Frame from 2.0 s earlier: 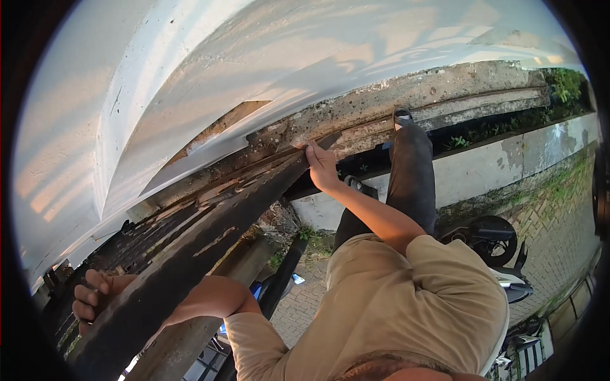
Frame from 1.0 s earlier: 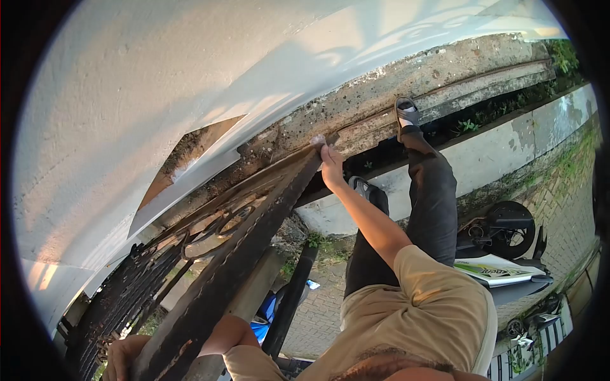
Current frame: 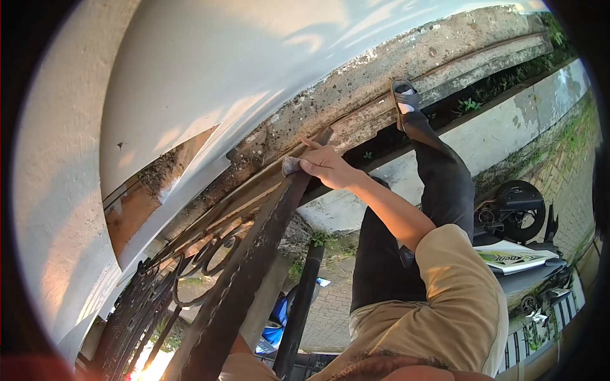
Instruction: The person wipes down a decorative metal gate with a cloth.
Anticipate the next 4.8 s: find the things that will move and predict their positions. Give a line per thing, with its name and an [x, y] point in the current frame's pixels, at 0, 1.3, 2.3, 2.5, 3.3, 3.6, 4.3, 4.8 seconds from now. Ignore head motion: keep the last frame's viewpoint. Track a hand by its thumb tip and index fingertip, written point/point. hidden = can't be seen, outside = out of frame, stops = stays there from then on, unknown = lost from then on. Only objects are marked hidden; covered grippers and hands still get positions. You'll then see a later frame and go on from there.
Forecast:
small white cloth: [291, 166] [256, 219] hidden hidden hidden hidden hidden hidden
right hand: [301, 160]/[296, 171] [259, 215]/[266, 229] unknown

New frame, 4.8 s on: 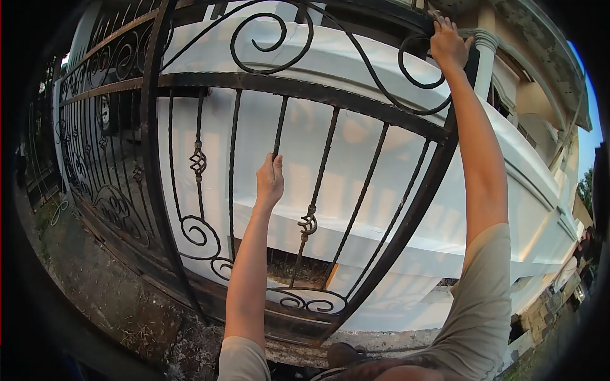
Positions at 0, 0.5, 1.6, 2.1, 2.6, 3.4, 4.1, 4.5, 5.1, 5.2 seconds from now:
small white cloth: [436, 17] [400, 78] hidden [250, 54] [150, 92] [147, 125] [151, 90] [160, 89] [163, 164] hidden
left hand: [280, 157]/[280, 162] [280, 157]/[273, 165] [150, 264]/[143, 261] [164, 231]/[164, 222] [164, 233]/[165, 224] [102, 142]/[103, 136] [105, 129]/[106, 134] stops
right hand: [436, 23]/[440, 13] [403, 89]/[401, 74] [308, 81]/[319, 66] [244, 61]/[259, 57] [141, 127]/[137, 126] [140, 136]/[143, 131] [140, 120]/[141, 109] [149, 104]/[162, 104] [161, 165]/[162, 171] [166, 198]/[161, 205]

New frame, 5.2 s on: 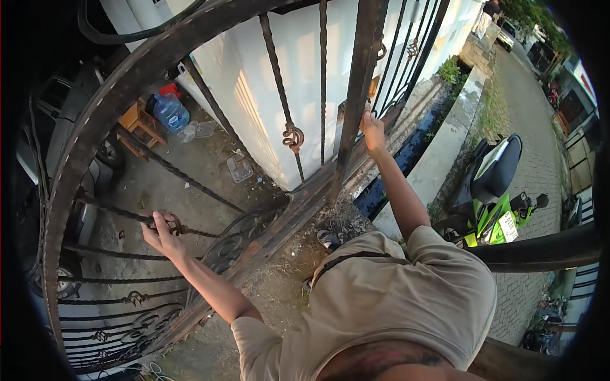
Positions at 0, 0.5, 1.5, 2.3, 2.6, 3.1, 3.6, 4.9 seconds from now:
small white cloth: hidden hidden hidden [266, 3] outside [158, 68] [91, 114] [41, 236]
left hand: [155, 212]/[160, 213] [150, 212]/[157, 218] [155, 210]/[159, 217] [170, 303]/[147, 291] [229, 324]/[225, 319] [171, 319]/[172, 312] [116, 337]/[110, 339] unknown
right hand: [370, 102]/[362, 115] [370, 104]/[360, 110] [386, 48]/[369, 52] [174, 65]/[162, 31] [69, 150]/[52, 130] [66, 252]/[47, 248] unknown

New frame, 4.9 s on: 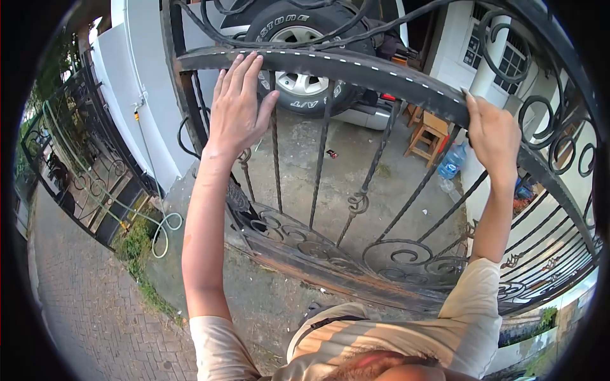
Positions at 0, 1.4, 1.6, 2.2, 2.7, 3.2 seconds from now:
small white cloth: [466, 93] hidden hidden hidden [301, 292] [301, 292]
black decorative metal sliding gate: [410, 200] [322, 171] [299, 173] [295, 222] stops
left hand: [273, 91]/[260, 58] [182, 100]/[187, 82] [185, 107]/[194, 92] [183, 113]/[195, 95] [191, 214]/[180, 201] [228, 285]/[232, 286]
right hand: [472, 101]/[476, 112] [261, 67]/[262, 63] [279, 49]/[287, 44] [293, 328]/[291, 321] [270, 331]/[268, 328] [288, 296]/[291, 297]

